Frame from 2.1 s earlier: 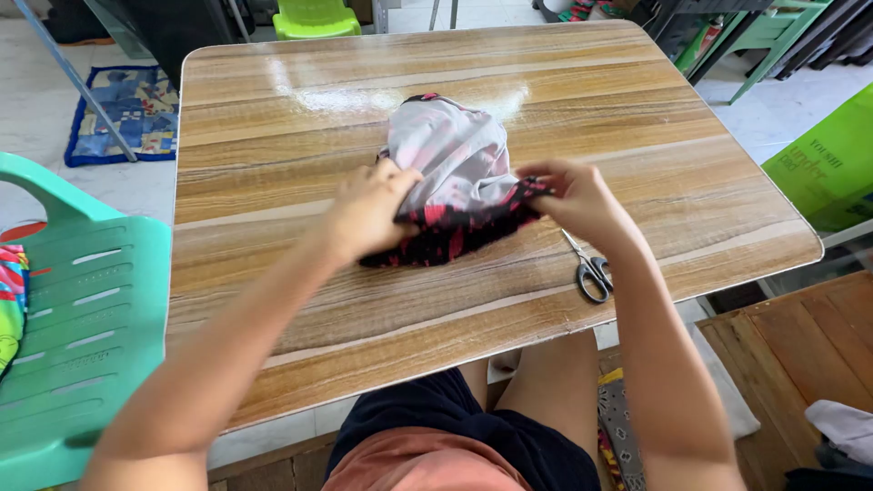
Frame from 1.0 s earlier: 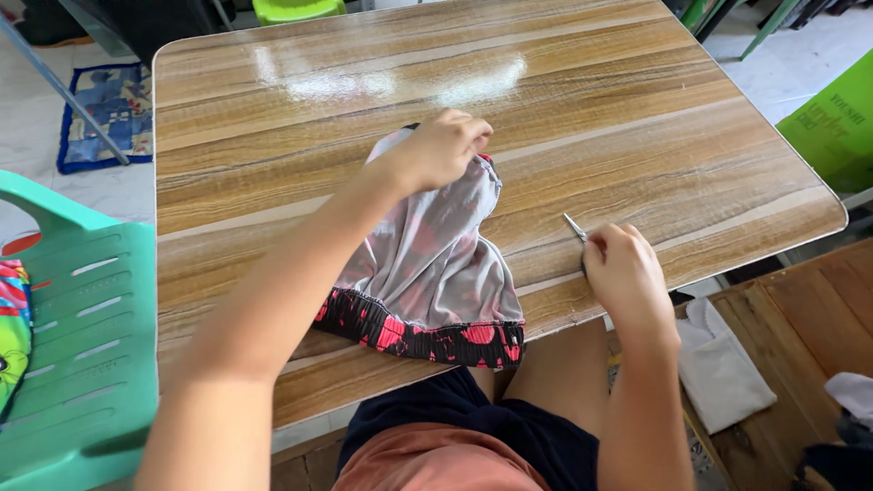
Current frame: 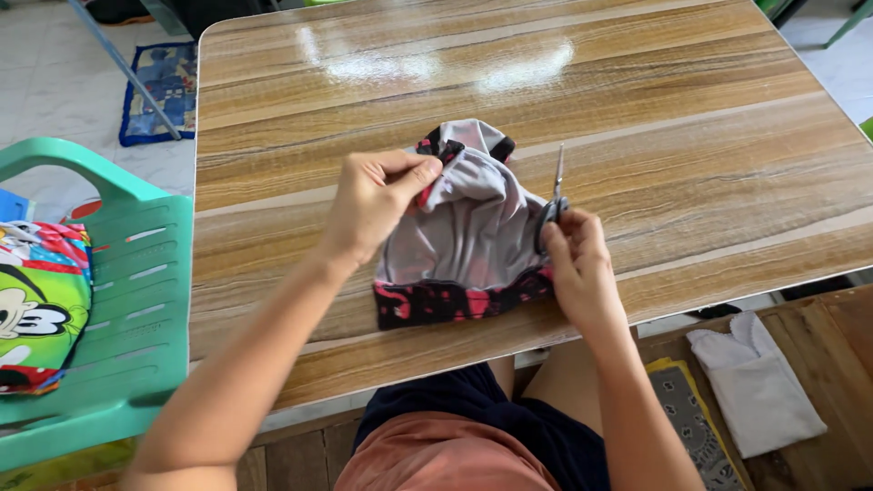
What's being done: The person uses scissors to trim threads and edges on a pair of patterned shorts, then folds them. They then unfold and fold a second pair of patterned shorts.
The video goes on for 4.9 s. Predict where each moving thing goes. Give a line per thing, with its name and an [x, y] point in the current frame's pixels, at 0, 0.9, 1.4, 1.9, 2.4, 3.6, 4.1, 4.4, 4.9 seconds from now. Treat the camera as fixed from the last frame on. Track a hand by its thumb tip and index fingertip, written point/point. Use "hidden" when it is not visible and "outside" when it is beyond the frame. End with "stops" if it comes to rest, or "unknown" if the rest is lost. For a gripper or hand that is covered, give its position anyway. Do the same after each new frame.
black shorts with pink flamingo print: [467, 232] [472, 244] [474, 238] [491, 234] [491, 233] [492, 234] [473, 247] [471, 246] [470, 253]
black-handled scissors: [554, 205] [529, 216] [536, 228] [473, 256] [474, 250] [479, 250] [515, 225] [533, 213] [537, 206]
left hand: [436, 167]/[446, 169] [463, 214]/[467, 211] [458, 207]/[464, 193] [450, 201]/[453, 181] [457, 206]/[461, 185] [464, 240]/[477, 184] [473, 226]/[482, 199] [477, 228]/[486, 212] [480, 231]/[492, 213]
right hand: [551, 232]/[557, 220] [486, 222]/[512, 217] [497, 234]/[514, 235] [450, 266]/[481, 279] [455, 262]/[483, 277] [462, 257]/[489, 279] [486, 233]/[495, 220] [497, 226]/[494, 229] [505, 220]/[505, 223]

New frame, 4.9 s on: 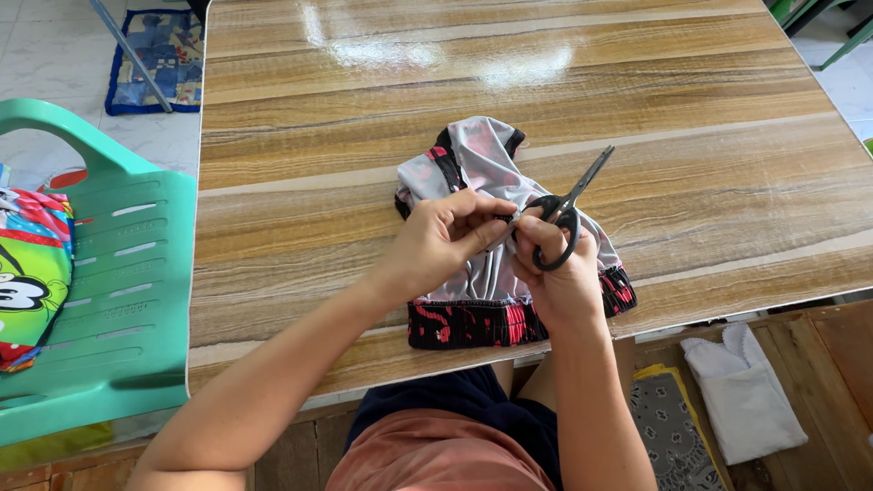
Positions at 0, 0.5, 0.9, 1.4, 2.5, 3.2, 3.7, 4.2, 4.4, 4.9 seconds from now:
black shorts with pink flamingo print: [491, 252] [500, 241] [517, 239] [514, 236] [495, 242] [492, 239] [504, 234] [510, 237] stops
black-handled scissors: [566, 209] [554, 244] [508, 270] [502, 267] [561, 227] [565, 232] [513, 267] [500, 256] stops
left hand: [504, 230]/[515, 212] [494, 213]/[500, 202] [488, 204]/[490, 204] [489, 206]/[488, 202] [482, 198]/[482, 198] [476, 192]/[477, 192] [481, 206]/[485, 197] stops
right hand: [528, 221]/[528, 223] [533, 244]/[507, 261] [503, 278]/[482, 307] [493, 275]/[483, 305] [520, 232]/[521, 234] [525, 230]/[523, 231] [484, 259]/[501, 266] [468, 265]/[514, 297] [467, 265]/[511, 297] [470, 263]/[504, 296]

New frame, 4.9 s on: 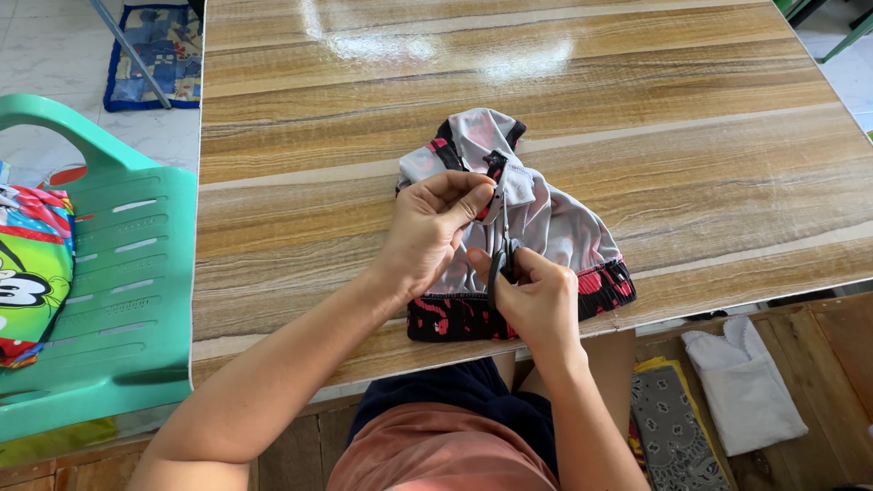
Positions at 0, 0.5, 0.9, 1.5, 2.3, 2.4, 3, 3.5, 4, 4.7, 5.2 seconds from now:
black shorts with pink flamingo print: [516, 229] [499, 230] [492, 231] [498, 197] [514, 219] stops
black-handled scissors: [503, 248] [552, 239] [517, 220] [593, 235] [582, 311] [575, 308] [568, 319] [559, 315] [590, 323] [579, 317] [580, 320]
left hand: [485, 192]/[490, 186] [477, 186]/[482, 177] [464, 171]/[471, 167] [537, 261]/[547, 250] [512, 299]/[513, 290] [512, 292]/[513, 282] [510, 278]/[516, 269] [507, 283]/[514, 275] [508, 288]/[529, 279] [515, 279]/[518, 272] [516, 289]/[522, 281]
right hand: [473, 255]/[507, 288] [521, 240]/[522, 250] [511, 229]/[517, 225] [552, 256]/[547, 257] [563, 325]/[570, 318] [552, 315]/[564, 312] [564, 342]/[588, 325] [561, 339]/[593, 339] [585, 345]/[613, 341] [576, 335]/[610, 337] [588, 343]/[622, 338]

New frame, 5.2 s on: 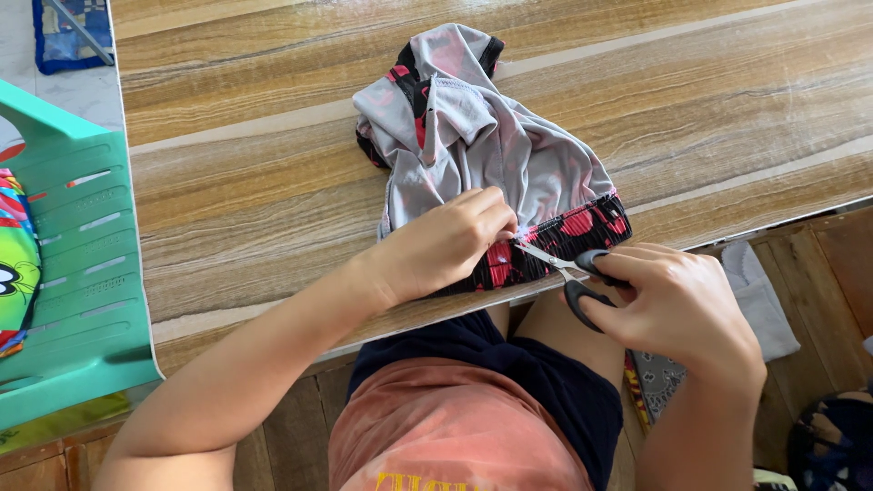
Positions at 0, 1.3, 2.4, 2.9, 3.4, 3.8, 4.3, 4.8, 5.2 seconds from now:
black shorts with pink flamingo print: [488, 164] [494, 162] [482, 178] [482, 178] [482, 178] [478, 175] [502, 164] [544, 167] [550, 121]
black-handled scissors: [570, 273] [576, 264] [658, 234] [696, 169] [668, 169] [701, 208] stops
left hand: [500, 244]/[506, 234] [490, 228]/[505, 224] [126, 184]/[128, 183] [203, 209]/[190, 191] [497, 319]/[497, 256] [471, 269]/[483, 247] [528, 95]/[549, 110] [510, 104]/[538, 72] [328, 85]/[356, 67]
right hand: [580, 295]/[617, 288] [585, 281]/[630, 281] [636, 246]/[651, 243] [668, 182]/[702, 193] [661, 180]/[688, 167] [575, 266]/[563, 212] [577, 190]/[554, 185] [495, 186]/[486, 94] outside

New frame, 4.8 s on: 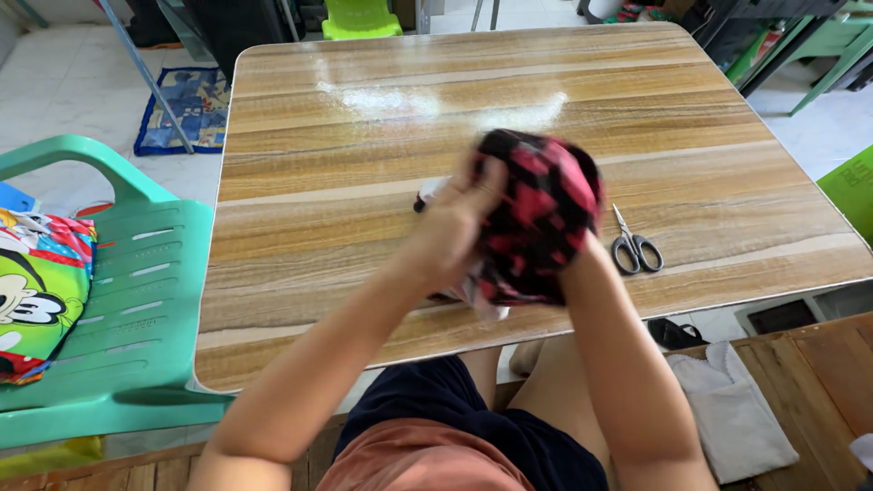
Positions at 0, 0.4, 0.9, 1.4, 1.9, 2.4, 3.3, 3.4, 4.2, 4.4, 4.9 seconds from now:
black shorts with pink flamingo print: [525, 218] [530, 188] [518, 165] [499, 138] [453, 211] [469, 182] [445, 217] [446, 219] [470, 241] [475, 241] [487, 233]
left hand: [498, 168]/[519, 151] [376, 148]/[396, 139] [535, 244]/[498, 182] [287, 204]/[293, 197] [389, 249]/[354, 231] [248, 138]/[283, 145] [265, 186]/[242, 125] [264, 189]/[241, 131] [496, 238]/[484, 250] [464, 202]/[478, 209] [393, 153]/[392, 181]
right hand: [486, 222]/[483, 162] [744, 102]/[704, 110] [529, 109]/[588, 23] [784, 75]/[758, 81] [525, 201]/[520, 195] [704, 72]/[666, 86] [647, 152]/[615, 145] [647, 152]/[618, 145] [597, 170]/[568, 169] [575, 191]/[551, 172] [633, 157]/[624, 162]

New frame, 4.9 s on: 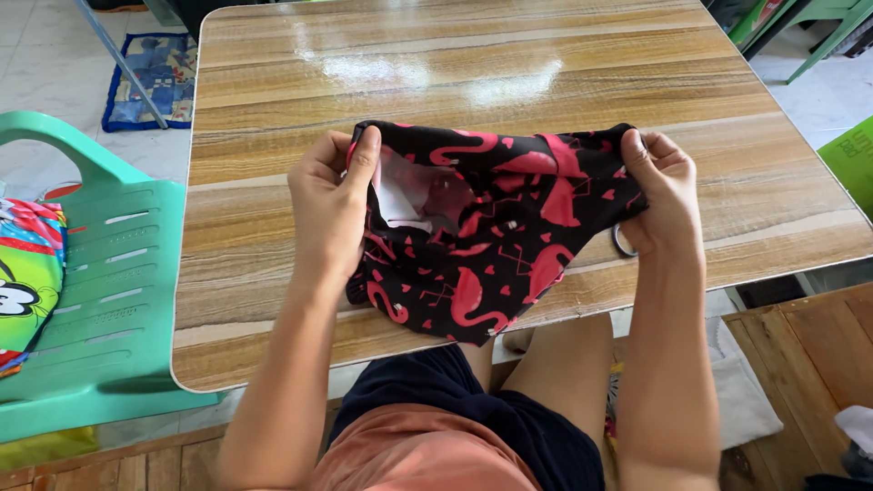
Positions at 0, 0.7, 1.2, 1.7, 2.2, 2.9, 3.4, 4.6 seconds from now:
black shorts with pink flamingo print: [477, 218] [463, 233] [471, 171] [464, 196] [468, 209] [460, 211] [469, 207] [434, 196]
left hand: [372, 134]/[372, 165] [459, 120]/[448, 105] [287, 60]/[304, 38] [306, 106]/[315, 87] [413, 274]/[401, 232] [361, 272]/[365, 269] [460, 301]/[459, 288] [299, 85]/[308, 91]
right hand: [633, 134]/[623, 140] [551, 123]/[546, 101] [689, 85]/[690, 54] [640, 143]/[626, 97] [479, 266]/[480, 218] [481, 248]/[488, 249] [500, 273]/[488, 264] [571, 145]/[547, 149]

